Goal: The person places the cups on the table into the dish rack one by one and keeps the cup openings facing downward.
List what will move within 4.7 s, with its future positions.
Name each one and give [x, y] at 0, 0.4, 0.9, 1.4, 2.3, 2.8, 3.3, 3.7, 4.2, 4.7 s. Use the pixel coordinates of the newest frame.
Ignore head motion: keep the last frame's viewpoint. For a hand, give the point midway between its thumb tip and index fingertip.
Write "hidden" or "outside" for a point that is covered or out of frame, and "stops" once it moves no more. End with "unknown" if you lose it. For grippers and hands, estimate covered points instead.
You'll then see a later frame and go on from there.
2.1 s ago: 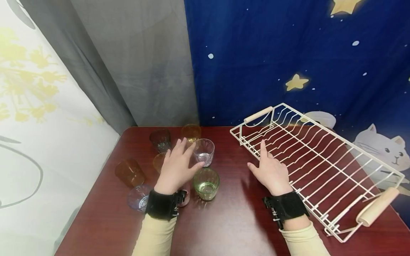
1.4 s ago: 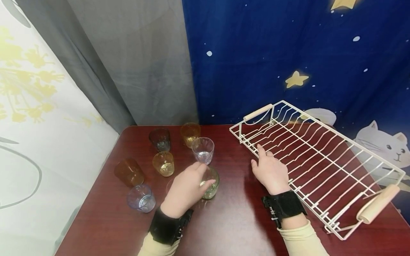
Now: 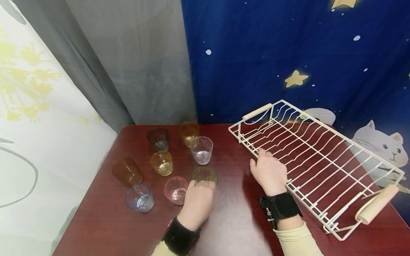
green glass cup: [204, 178] [205, 178] [205, 178] [211, 173] [219, 164] [220, 161] [219, 161] [219, 160] [224, 157] [231, 149]
left hand: [214, 190] [214, 189] [215, 186] [217, 180] [216, 166] [216, 163] [215, 163] [215, 163] [217, 167] [211, 174]
right hand: [261, 154] [260, 155] [259, 155] [259, 150] [236, 150] [229, 156] [227, 157] [227, 154] [229, 149] [235, 142]

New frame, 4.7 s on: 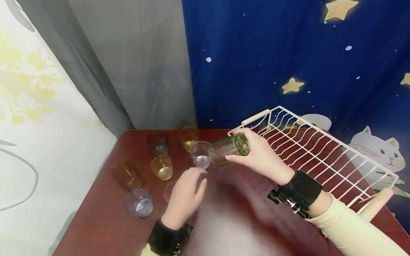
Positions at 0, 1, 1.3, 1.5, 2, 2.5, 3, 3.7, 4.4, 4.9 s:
green glass cup: [229, 151] [255, 127] [260, 124] [264, 123] [272, 123] [273, 126] stops
left hand: [210, 177] [191, 188] [191, 190] [191, 192] [190, 195] stops
right hand: [233, 145] [260, 120] [266, 117] [269, 116] [276, 116] stops

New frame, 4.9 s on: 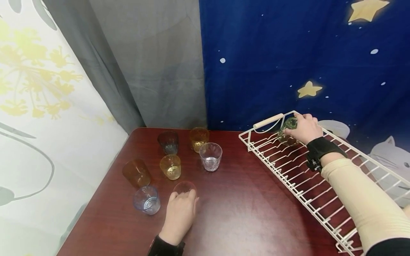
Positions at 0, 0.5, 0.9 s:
left hand: [199, 199] [198, 197] [197, 189]
right hand: [292, 121] [290, 118] [282, 113]

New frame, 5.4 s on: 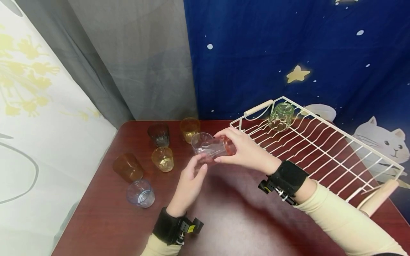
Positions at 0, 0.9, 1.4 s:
pink glass cup: [218, 149] [250, 123] [271, 117]
left hand: [212, 161] [166, 170] [158, 179]
right hand: [219, 149] [252, 120] [272, 113]

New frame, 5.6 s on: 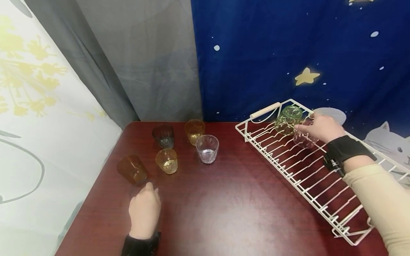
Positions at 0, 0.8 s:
blue glass cup: [143, 188] [152, 179]
left hand: [157, 192] [159, 176]
right hand: [306, 123] [296, 108]

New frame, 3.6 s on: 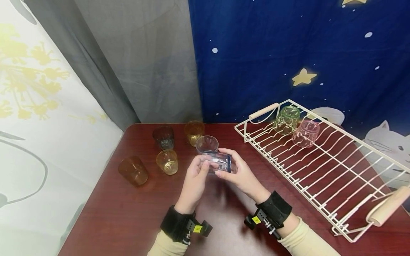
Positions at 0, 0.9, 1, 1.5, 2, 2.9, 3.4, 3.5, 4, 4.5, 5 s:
blue glass cup: [216, 163] [219, 161] [219, 160] [223, 157] [228, 154] [259, 135] [287, 127] [292, 127] [317, 129] [326, 134] [330, 138]
left hand: [214, 160] [215, 161] [215, 161] [215, 160] [208, 158] [149, 159] [142, 164] [141, 164] [142, 166] stops
right hand: [220, 161] [222, 160] [223, 159] [226, 154] [231, 152] [262, 133] [290, 123] [295, 123] [317, 123] [329, 130] [334, 133]

